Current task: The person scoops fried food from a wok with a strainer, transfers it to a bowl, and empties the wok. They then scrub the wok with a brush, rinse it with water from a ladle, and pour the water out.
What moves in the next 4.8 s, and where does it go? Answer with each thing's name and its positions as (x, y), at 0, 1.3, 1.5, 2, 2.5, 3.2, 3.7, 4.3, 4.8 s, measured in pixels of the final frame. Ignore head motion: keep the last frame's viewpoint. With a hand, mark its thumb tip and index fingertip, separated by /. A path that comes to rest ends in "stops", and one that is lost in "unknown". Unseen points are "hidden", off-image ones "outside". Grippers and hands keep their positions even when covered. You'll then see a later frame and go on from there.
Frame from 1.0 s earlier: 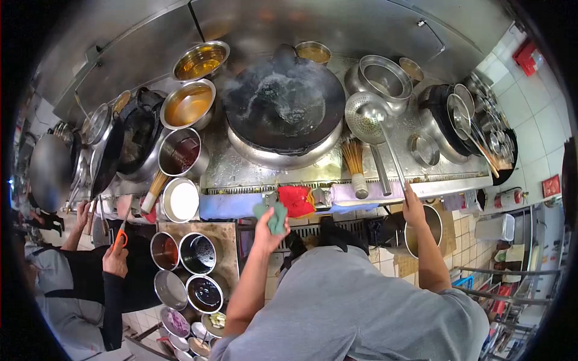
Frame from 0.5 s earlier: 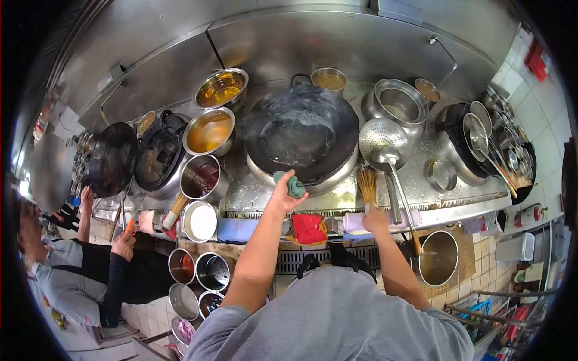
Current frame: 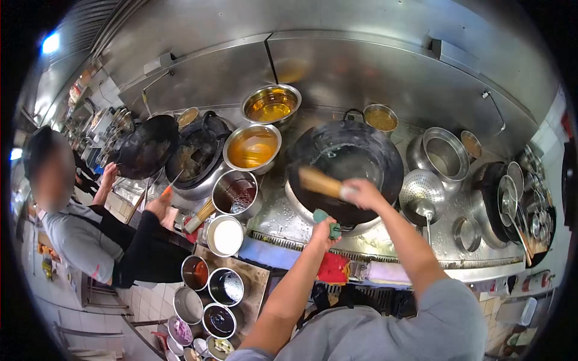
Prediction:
large black wok: (345, 171) (342, 172) (346, 171) (343, 170) (340, 170) (342, 168) (339, 169) (345, 173) (345, 185)
bamboo wok brush: (327, 185) (323, 182) (331, 145) (355, 149) (349, 149) (335, 206) (339, 187) (370, 199) (416, 179)
green cloth: (326, 223) (322, 221) (320, 220) (321, 220) (321, 219) (320, 218) (319, 218) (319, 218) (307, 225)
left hand: (335, 217)/(334, 219) (332, 216)/(331, 219) (330, 216)/(330, 220) (330, 215)/(329, 217) (329, 216)/(328, 217) (330, 214)/(328, 216) (328, 213)/(328, 217) (329, 210)/(330, 213) (319, 224)/(315, 224)
right hand: (349, 193)/(349, 184) (336, 191)/(337, 181) (332, 163)/(337, 156) (368, 162)/(368, 160) (360, 166)/(362, 162) (357, 214)/(357, 203) (356, 197)/(355, 191) (389, 205)/(387, 201) (426, 201)/(431, 190)

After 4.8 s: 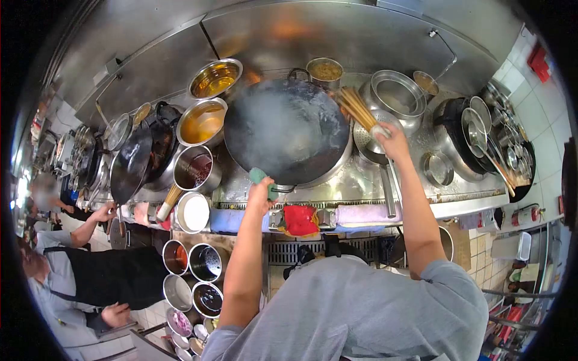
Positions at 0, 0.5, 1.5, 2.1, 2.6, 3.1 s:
bamboo wok brush: (362, 114) (304, 173) outside (267, 133) (276, 123) (285, 115)
green cloth: (261, 180) (230, 155) (276, 185) (285, 174) stops
left hand: (272, 176)/(269, 177) (238, 159)/(226, 156) (282, 176)/(281, 178) (293, 168)/(295, 170) stops
right hand: (376, 133)/(380, 123) (317, 187)/(318, 170) (415, 13)/outside (292, 142)/(291, 134) (288, 134)/(290, 125) (297, 125)/(300, 121)

